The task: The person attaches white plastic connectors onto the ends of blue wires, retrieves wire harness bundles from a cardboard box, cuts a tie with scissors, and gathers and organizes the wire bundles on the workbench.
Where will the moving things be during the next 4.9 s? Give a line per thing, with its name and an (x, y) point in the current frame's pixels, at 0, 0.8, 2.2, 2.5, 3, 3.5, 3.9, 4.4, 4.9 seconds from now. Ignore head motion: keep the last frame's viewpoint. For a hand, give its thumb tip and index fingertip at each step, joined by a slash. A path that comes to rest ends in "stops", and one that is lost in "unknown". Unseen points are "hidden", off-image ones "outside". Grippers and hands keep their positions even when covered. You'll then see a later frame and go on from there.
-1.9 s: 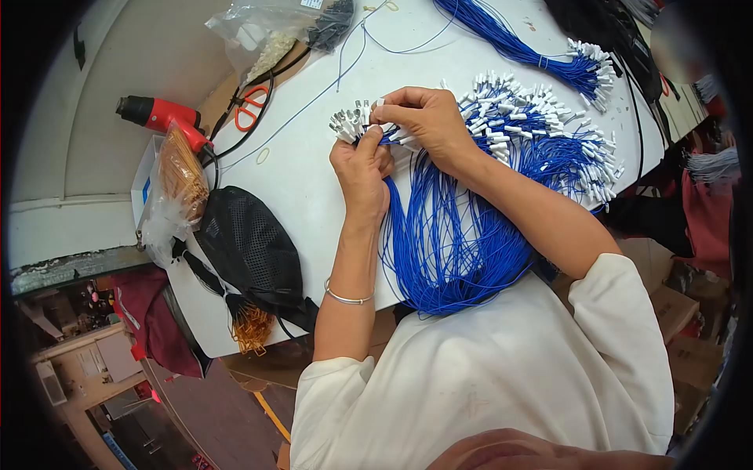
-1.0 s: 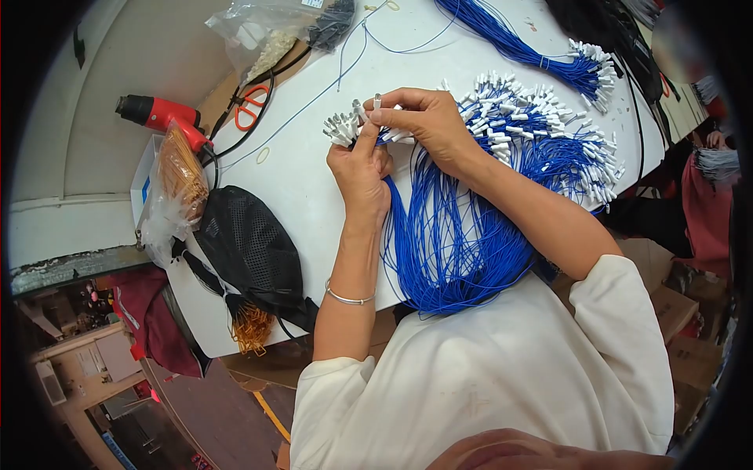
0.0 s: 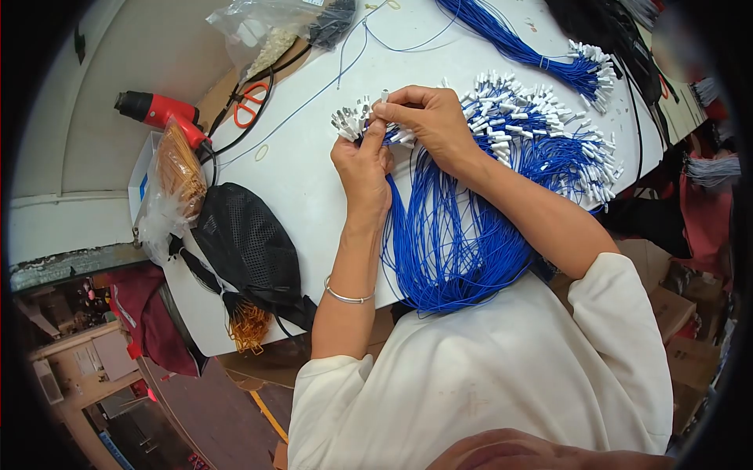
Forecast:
right hand: (379, 112)/(378, 113) (379, 111)/(379, 114) (380, 112)/(384, 118) (384, 102)/(380, 103) (378, 110)/(376, 109) (387, 101)/(383, 97) (379, 107)/(376, 104) stops

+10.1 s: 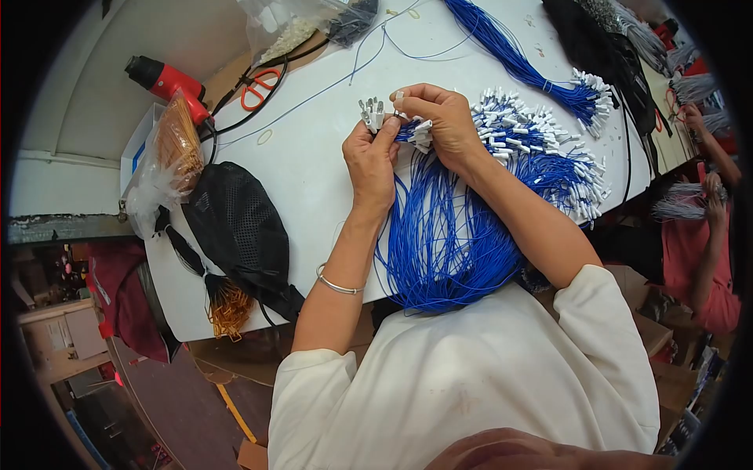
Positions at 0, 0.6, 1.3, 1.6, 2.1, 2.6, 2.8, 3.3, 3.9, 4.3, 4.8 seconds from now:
left hand: (392, 119)/(396, 120) (383, 115)/(389, 114) (387, 120)/(396, 119) (383, 120)/(391, 120) (381, 112)/(383, 118) (382, 113)/(384, 116) (384, 114)/(386, 116) (375, 114)/(382, 117) (385, 116)/(392, 118) stops
right hand: (398, 105)/(394, 100) (391, 111)/(388, 110) (396, 105)/(393, 105) (394, 105)/(393, 104) (398, 98)/(396, 97) (398, 102)/(399, 103) (398, 102)/(399, 104) (388, 116)/(390, 111) (392, 110)/(390, 106) stops

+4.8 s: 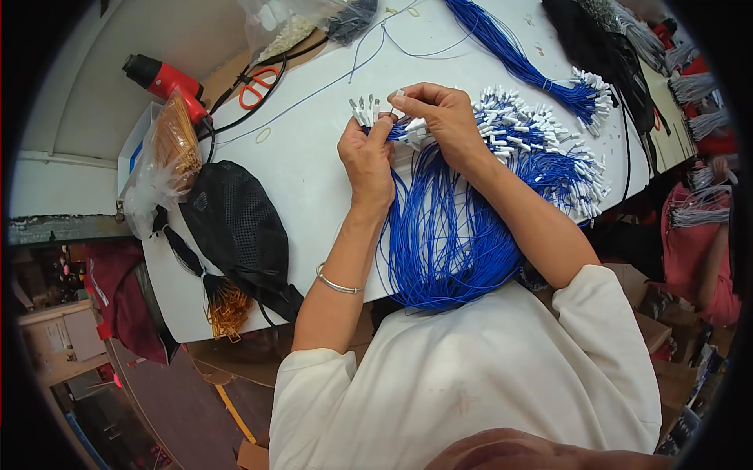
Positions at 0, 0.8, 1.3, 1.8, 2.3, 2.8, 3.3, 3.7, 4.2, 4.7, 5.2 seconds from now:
left hand: (384, 116)/(389, 116) (387, 117)/(395, 116) (380, 117)/(394, 116) (386, 116)/(396, 116) (390, 117)/(397, 120) (390, 114)/(395, 117) (396, 113)/(400, 118) (395, 113)/(396, 112) (384, 116)/(390, 117) (389, 118)/(393, 121) (396, 120)/(400, 125)

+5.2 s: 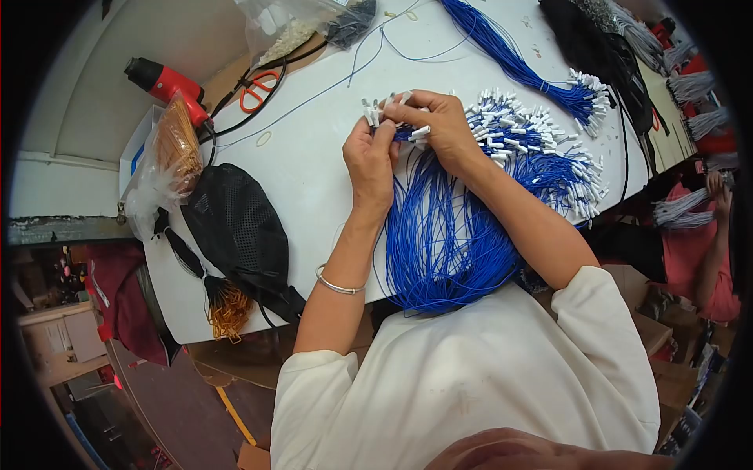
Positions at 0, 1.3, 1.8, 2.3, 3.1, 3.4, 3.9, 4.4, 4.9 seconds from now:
left hand: (394, 123)/(398, 129) (385, 119)/(388, 124) (385, 120)/(387, 131) (390, 123)/(390, 133) (381, 121)/(390, 130) (380, 117)/(387, 124) (380, 117)/(384, 119) (382, 116)/(386, 121) (371, 117)/(381, 125)

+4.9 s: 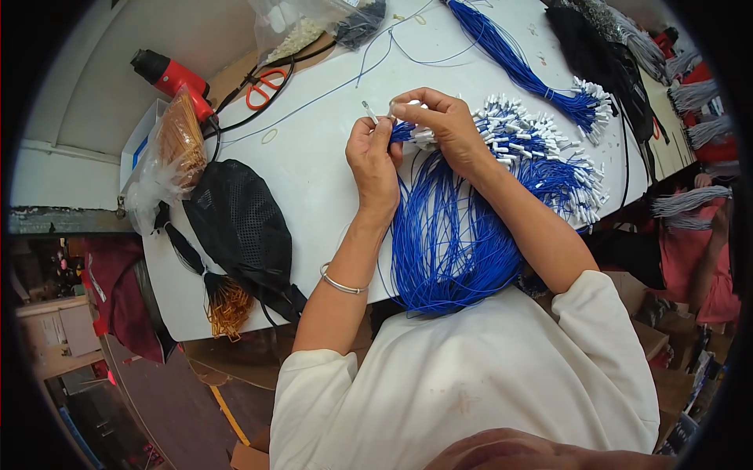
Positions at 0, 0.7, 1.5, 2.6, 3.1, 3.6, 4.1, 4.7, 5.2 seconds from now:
left hand: (380, 118)/(389, 126) (398, 119)/(400, 129) (399, 121)/(400, 131) (398, 121)/(404, 124) (397, 120)/(404, 127) (396, 123)/(403, 130) (398, 124)/(403, 132) (372, 119)/(380, 119) (375, 116)/(380, 116)
right hand: (398, 111)/(396, 107) (403, 113)/(402, 109) (401, 111)/(397, 111) (404, 103)/(400, 105) (407, 104)/(404, 104) (400, 114)/(398, 115) (399, 114)/(399, 115) (424, 93)/(402, 92) (418, 93)/(400, 86)

